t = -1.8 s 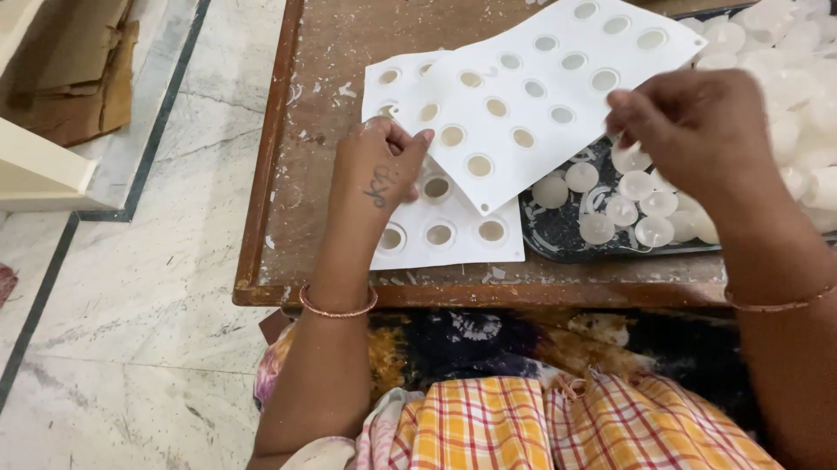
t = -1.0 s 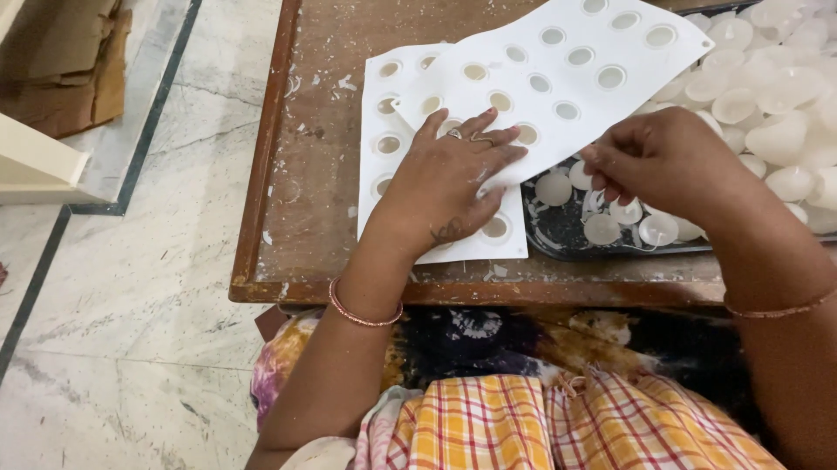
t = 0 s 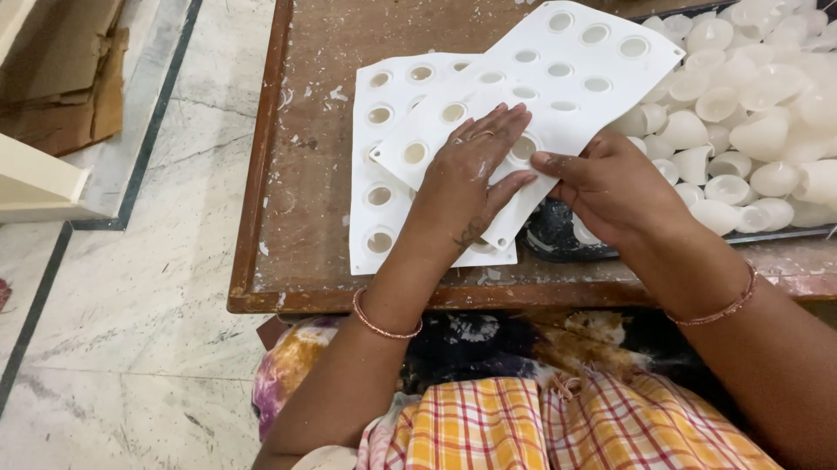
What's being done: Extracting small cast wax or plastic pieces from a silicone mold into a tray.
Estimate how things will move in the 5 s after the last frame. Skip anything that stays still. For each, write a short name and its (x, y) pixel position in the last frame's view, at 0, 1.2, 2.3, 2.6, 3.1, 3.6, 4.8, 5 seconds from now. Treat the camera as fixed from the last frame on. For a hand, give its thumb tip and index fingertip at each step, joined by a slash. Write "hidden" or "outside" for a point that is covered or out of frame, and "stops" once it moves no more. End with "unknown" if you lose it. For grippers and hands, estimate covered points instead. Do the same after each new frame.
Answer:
left hand: (532, 179)/(529, 115) (532, 174)/(515, 116) (514, 162)/(515, 126) (514, 159)/(512, 128) (508, 157)/(503, 134) (502, 158)/(497, 141) (531, 172)/(508, 126) (534, 172)/(503, 113)
right hand: (542, 154)/(530, 143) (539, 148)/(528, 135) (538, 142)/(523, 140) (542, 139)/(521, 138) (538, 176)/(546, 179) (514, 172)/(502, 134) (539, 164)/(540, 140) (590, 128)/(596, 109)

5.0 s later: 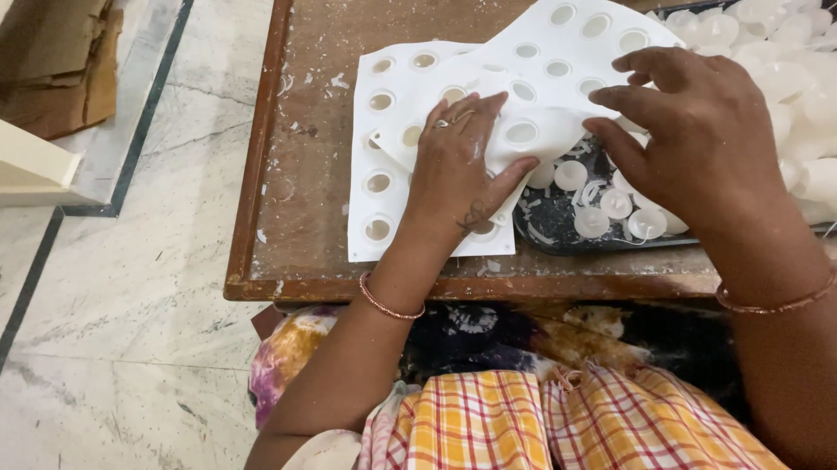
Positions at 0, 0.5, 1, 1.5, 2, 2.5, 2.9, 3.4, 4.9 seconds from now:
white silicone mold, partly emptied: (526, 94) (527, 98) (529, 97) (526, 98) (522, 102) (518, 115) (517, 117) (544, 123) (528, 125)
left hand: (537, 162)/(507, 101) (475, 145)/(414, 67) (412, 117)/(395, 67) (438, 154)/(415, 105) (444, 148)/(428, 82) (446, 147)/(424, 97) (451, 144)/(422, 102) (460, 119)/(452, 104) (480, 114)/(492, 101)
right hand: (597, 117)/(604, 98) (562, 157)/(574, 136) (542, 178)/(555, 172) (590, 116)/(597, 120) (568, 119)/(551, 121) (553, 141)/(547, 123) (565, 129)/(551, 124) (606, 119)/(573, 89) (672, 62)/(676, 38)

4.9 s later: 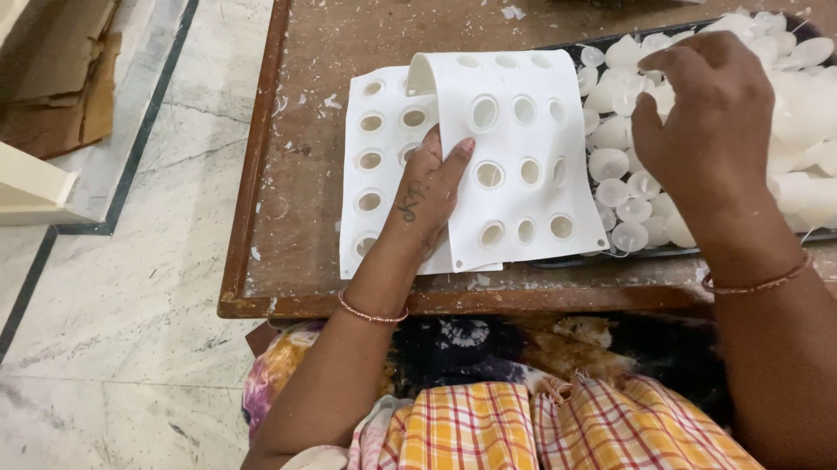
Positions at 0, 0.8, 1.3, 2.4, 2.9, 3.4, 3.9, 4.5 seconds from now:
white silicone mold, partly emptied: (517, 146) (508, 146) (522, 109) (501, 124) (502, 175) (506, 184) (525, 159) (516, 151)
white silicone mold, filled: (390, 167) (390, 167) (390, 167) (370, 137) (376, 142) stops
small white wax cone: hidden hidden hidden hidden hidden (472, 209) (493, 174) (489, 182)
left hand: (472, 136)/(483, 124) (413, 113)/(478, 123) (479, 293)/(489, 144) (423, 114)/(472, 152) (444, 137)/(463, 139) (461, 144)/(475, 134) (486, 178)/(481, 180) (482, 162)/(483, 171)
right hand: (648, 90)/(651, 68) (501, 252)/(489, 143) (539, 143)/(531, 134) (523, 175)/(505, 182) (481, 283)/(468, 260) (517, 199)/(521, 134) (543, 153)/(558, 134) (494, 209)/(502, 153)

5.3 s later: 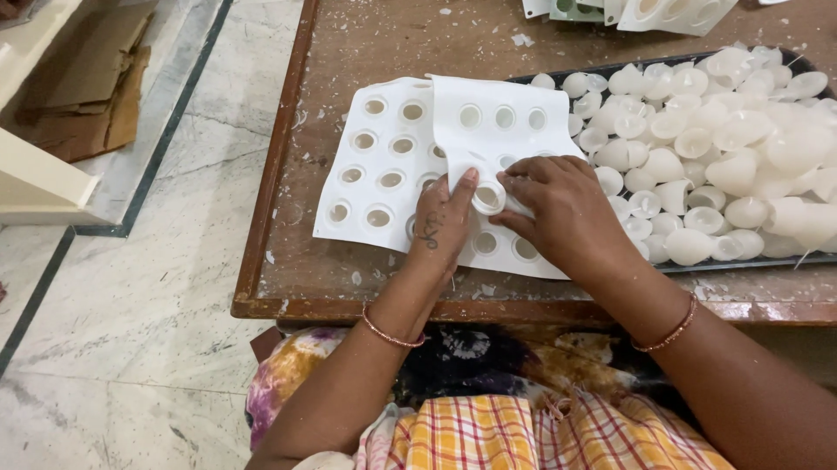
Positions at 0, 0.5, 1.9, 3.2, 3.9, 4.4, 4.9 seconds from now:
small white wax cone: (487, 197) (481, 196) (499, 190) (504, 188) (535, 165) hidden hidden
small white wax cone: hidden hidden hidden hidden (539, 190) (530, 191) (518, 195)
left hand: (474, 172)/(485, 178) (471, 169)/(480, 171) (499, 211)/(488, 192) (500, 201)/(491, 193) (498, 199)/(492, 187) (504, 206)/(489, 184) (495, 203)/(490, 196)
right hand: (496, 221)/(502, 179) (489, 221)/(496, 187) (504, 211)/(497, 170) (506, 210)/(502, 174) (537, 165)/(529, 148) (693, 98)/(689, 65) (522, 223)/(523, 174)

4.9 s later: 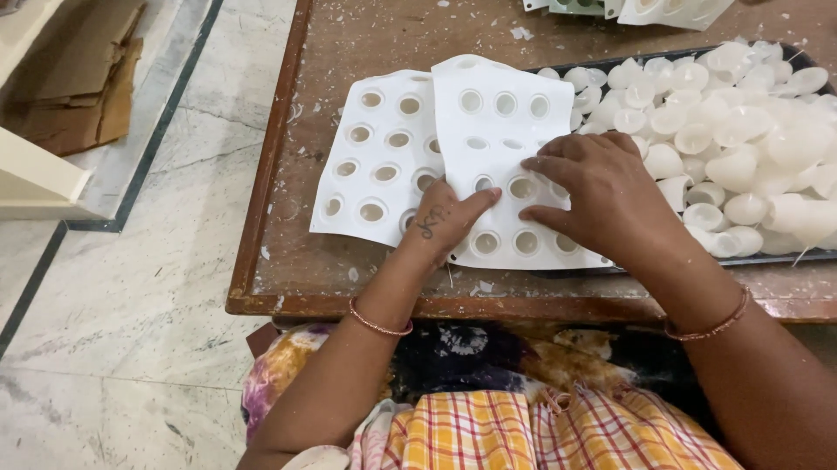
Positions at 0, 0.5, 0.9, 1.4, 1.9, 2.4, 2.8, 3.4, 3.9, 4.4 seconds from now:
white silicone mold, partly emptied: (510, 159) (501, 154) (496, 154) (492, 156) (493, 155) (502, 160) (503, 165) (508, 171) stops
left hand: (499, 196)/(494, 189) (500, 183)/(495, 172) (505, 180)/(489, 187) (499, 189)/(494, 182) (510, 190)/(501, 182) (527, 202)/(515, 190) (527, 213)/(512, 188) stops
right hand: (525, 216)/(528, 166) (514, 200)/(525, 156) (518, 199)/(521, 156) (530, 203)/(524, 162) (532, 187)/(543, 166) (539, 170)/(548, 177) (537, 177)/(541, 176) (542, 176)/(544, 174) (542, 183)/(536, 181) (539, 178)/(537, 180)

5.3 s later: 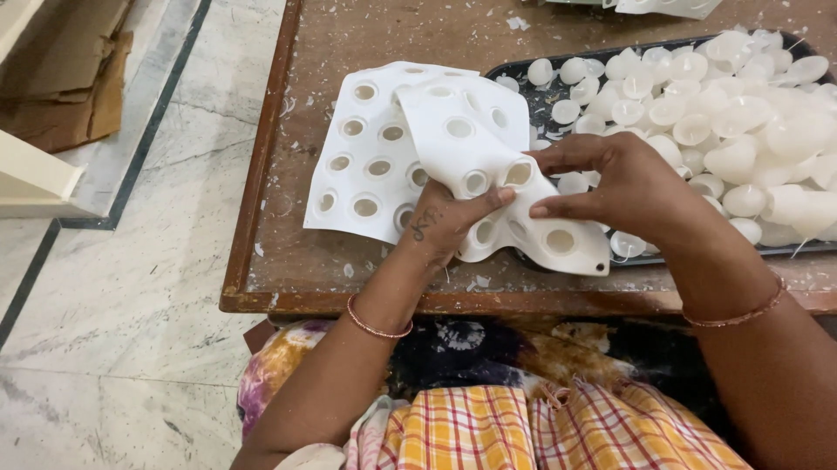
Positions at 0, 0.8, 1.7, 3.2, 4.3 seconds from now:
white silicone mold, partly emptied: (494, 163) (469, 150) (464, 144) (414, 128) (416, 129)
small white wax cone: (518, 172) (495, 177) (491, 176) hidden hidden
left hand: (511, 195)/(504, 165) (475, 161)/(471, 150) (478, 157)/(473, 167) (382, 118)/(387, 116) (395, 122)/(398, 115)
right hand: (538, 200)/(538, 170) (516, 192)/(512, 173) (486, 204)/(483, 162) (521, 192)/(510, 159) (587, 182)/(577, 186)

